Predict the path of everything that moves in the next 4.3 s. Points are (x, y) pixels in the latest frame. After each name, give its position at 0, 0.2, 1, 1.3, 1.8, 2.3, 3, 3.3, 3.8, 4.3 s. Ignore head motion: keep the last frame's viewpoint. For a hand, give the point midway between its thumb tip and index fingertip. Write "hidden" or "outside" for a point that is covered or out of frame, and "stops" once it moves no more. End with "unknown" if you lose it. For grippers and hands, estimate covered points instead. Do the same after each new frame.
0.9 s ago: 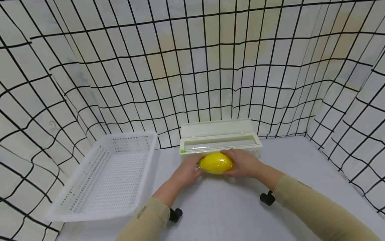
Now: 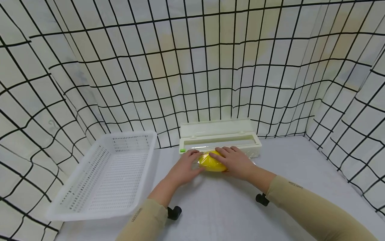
yellow papaya: (213, 162) (213, 162) (213, 160) (214, 161) (214, 161) (215, 162) (217, 154) (217, 149) (216, 151) (215, 156)
clear plastic wrap sheet: (214, 159) (213, 159) (212, 156) (212, 157) (213, 157) (213, 158) (214, 151) (214, 148) (213, 149) (212, 153)
left hand: (196, 159) (188, 155) (177, 145) (177, 146) stops
right hand: (208, 163) (209, 162) (209, 159) (210, 160) (210, 160) (211, 161) (212, 154) (211, 150) (211, 152) (210, 156)

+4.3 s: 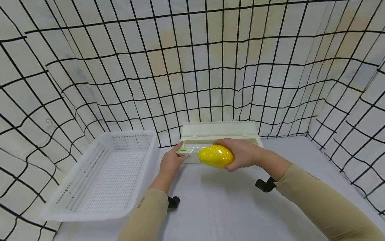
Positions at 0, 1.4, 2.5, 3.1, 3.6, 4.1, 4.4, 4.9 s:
yellow papaya: (217, 156) (221, 150) (225, 127) (225, 140) (227, 125) (226, 141) (226, 163) (224, 185)
clear plastic wrap sheet: (214, 153) (216, 149) (222, 132) (220, 142) (222, 131) (220, 142) (220, 159) (220, 176)
right hand: (211, 156) (215, 151) (220, 129) (220, 140) (221, 127) (221, 141) (221, 159) (220, 183)

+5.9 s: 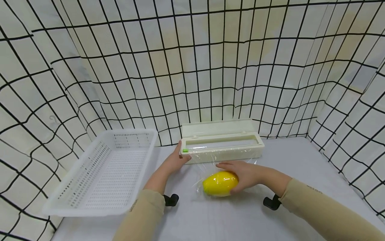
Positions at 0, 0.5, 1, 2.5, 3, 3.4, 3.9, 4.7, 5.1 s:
green slide cutter of the wrap dispenser: (185, 151) (185, 151) (185, 151) (188, 150) (200, 149) (213, 148) (228, 147) (244, 145) (257, 144)
right hand: (215, 178) (215, 173) (200, 151) (182, 152) (194, 150) (206, 149) (222, 146) (237, 146) (251, 145)

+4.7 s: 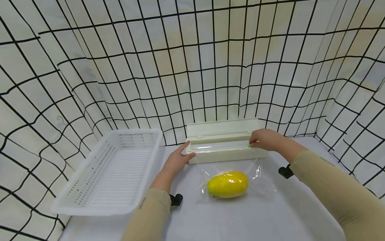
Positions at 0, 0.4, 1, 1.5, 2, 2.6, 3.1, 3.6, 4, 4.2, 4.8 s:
clear plastic wrap sheet: (230, 177) (230, 177) (230, 177) (230, 177) (231, 176) (232, 178) (232, 180) (233, 183) (233, 187) (234, 189) (235, 193)
green slide cutter of the wrap dispenser: (250, 145) (263, 144) (267, 143) hidden hidden hidden hidden (267, 143) stops
left hand: (185, 146) (186, 147) (186, 146) (186, 146) (187, 149) (188, 154) (189, 158) (190, 170) (192, 180) (193, 188) (195, 199)
right hand: (243, 146) (257, 145) (260, 144) (252, 145) (250, 147) (251, 148) (252, 154) (261, 165) (269, 174) (273, 183) (267, 198)

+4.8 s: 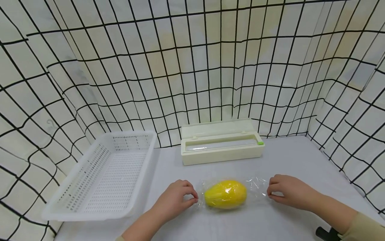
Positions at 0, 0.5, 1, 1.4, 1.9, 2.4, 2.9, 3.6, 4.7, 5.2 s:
yellow papaya: (226, 195) (226, 195) (226, 195) (226, 195) (226, 195) (227, 195) (225, 191) (221, 181) stops
clear plastic wrap sheet: (229, 193) (229, 192) (227, 191) (227, 191) (227, 191) (229, 192) (228, 196) (224, 189) stops
left hand: (190, 200) (190, 197) (187, 195) (185, 198) (206, 213) (205, 196) (207, 180) (203, 170) (217, 219) (216, 218)
right hand: (261, 197) (258, 198) (259, 190) (256, 181) (224, 169) (219, 177) (218, 175) (219, 169) (238, 214) (237, 216)

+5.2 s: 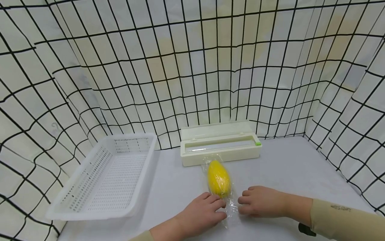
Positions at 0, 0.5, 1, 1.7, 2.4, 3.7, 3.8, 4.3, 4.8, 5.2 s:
clear plastic wrap sheet: (221, 187) (221, 186) (220, 181) (217, 179) stops
left hand: (215, 216) (213, 210) (208, 195) (200, 179) (199, 183) (197, 178) (197, 178) (200, 180) (205, 187) (201, 181)
right hand: (236, 215) (235, 207) (229, 190) (223, 174) (220, 181) (219, 181) (220, 181) (215, 162) (204, 164) (212, 164)

